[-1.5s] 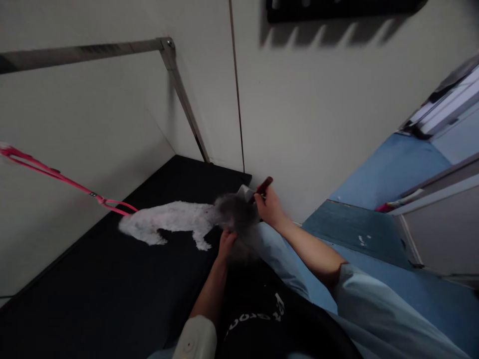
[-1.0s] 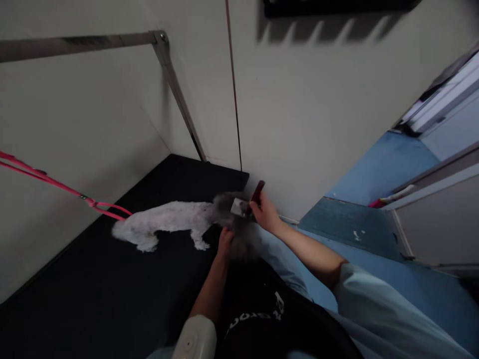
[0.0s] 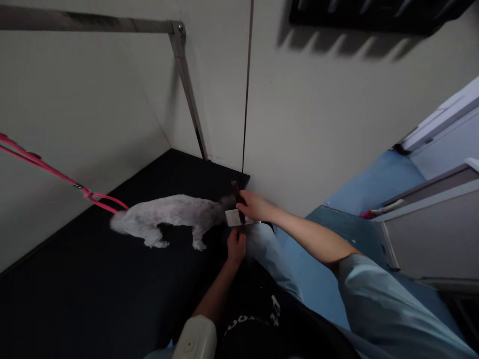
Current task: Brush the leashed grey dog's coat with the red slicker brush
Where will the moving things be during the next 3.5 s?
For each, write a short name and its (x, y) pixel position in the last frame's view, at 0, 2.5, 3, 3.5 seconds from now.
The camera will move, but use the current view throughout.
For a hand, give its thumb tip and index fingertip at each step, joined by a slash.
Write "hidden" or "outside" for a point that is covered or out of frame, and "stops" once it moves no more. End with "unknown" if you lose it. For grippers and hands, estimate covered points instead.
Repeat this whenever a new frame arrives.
red slicker brush: (237, 209) (245, 231) (242, 228) (246, 243)
small grey dog: (187, 214) (198, 211) (196, 210) hidden
left hand: (243, 232)/(245, 231) (227, 209)/(225, 211) (232, 210)/(223, 215) unknown
right hand: (242, 195)/(239, 192) (250, 249)/(239, 246) (241, 245)/(230, 243) (246, 257)/(234, 256)

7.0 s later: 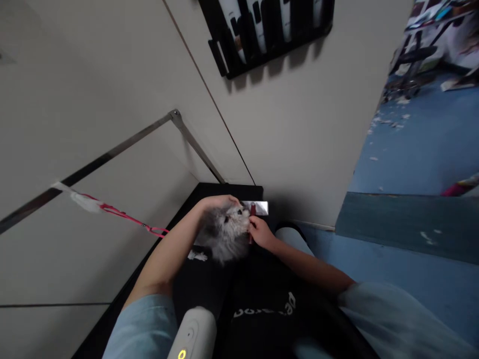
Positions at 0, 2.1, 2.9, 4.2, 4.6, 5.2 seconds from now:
red slicker brush: hidden (240, 220) (244, 219) (243, 215) (251, 210) (243, 213)
small grey dog: (223, 233) (215, 235) (215, 244) (216, 234) (216, 232) (216, 236)
left hand: (238, 210)/(239, 211) (235, 208)/(232, 209) (236, 218)/(233, 219) (233, 210)/(231, 211) stops

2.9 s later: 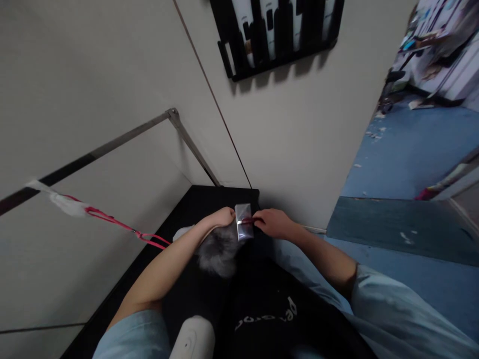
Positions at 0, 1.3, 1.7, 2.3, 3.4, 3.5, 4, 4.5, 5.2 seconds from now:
red slicker brush: (246, 221) (244, 218) (253, 213) (246, 215) (236, 218) (236, 223) (226, 262) (223, 251) (222, 248)
small grey dog: (215, 249) (216, 239) (216, 236) (216, 240) (214, 240) (212, 238) (208, 240) (204, 245) (200, 246)
left hand: (236, 221)/(233, 222) (233, 212)/(232, 214) (234, 212)/(232, 212) (236, 210)/(231, 213) (234, 204)/(227, 209) (231, 202)/(224, 207) (227, 200)/(216, 209) (219, 208)/(207, 217) (219, 207)/(208, 215)
right hand: (256, 222)/(255, 225) (253, 221)/(257, 223) (255, 219)/(258, 222) (255, 220)/(258, 222) (249, 220)/(251, 222) (250, 225)/(249, 228) (225, 274)/(228, 274) (216, 267)/(222, 269) (217, 258)/(222, 261)

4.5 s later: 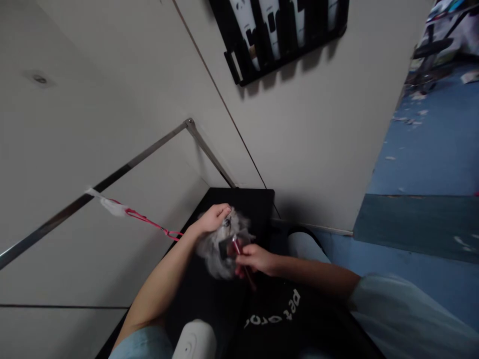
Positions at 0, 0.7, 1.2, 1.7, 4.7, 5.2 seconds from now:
red slicker brush: (238, 250) (237, 247) (248, 211) (242, 229) (216, 202) (216, 206)
left hand: (233, 210)/(223, 217) (233, 208)/(224, 216) (240, 208)/(231, 213) (246, 210)/(236, 215) (224, 257)/(222, 257) unknown
right hand: (231, 265)/(238, 267) (233, 257)/(238, 260) (255, 218)/(258, 221) (259, 224)/(262, 226) (210, 215)/(214, 211) (212, 216)/(211, 211)

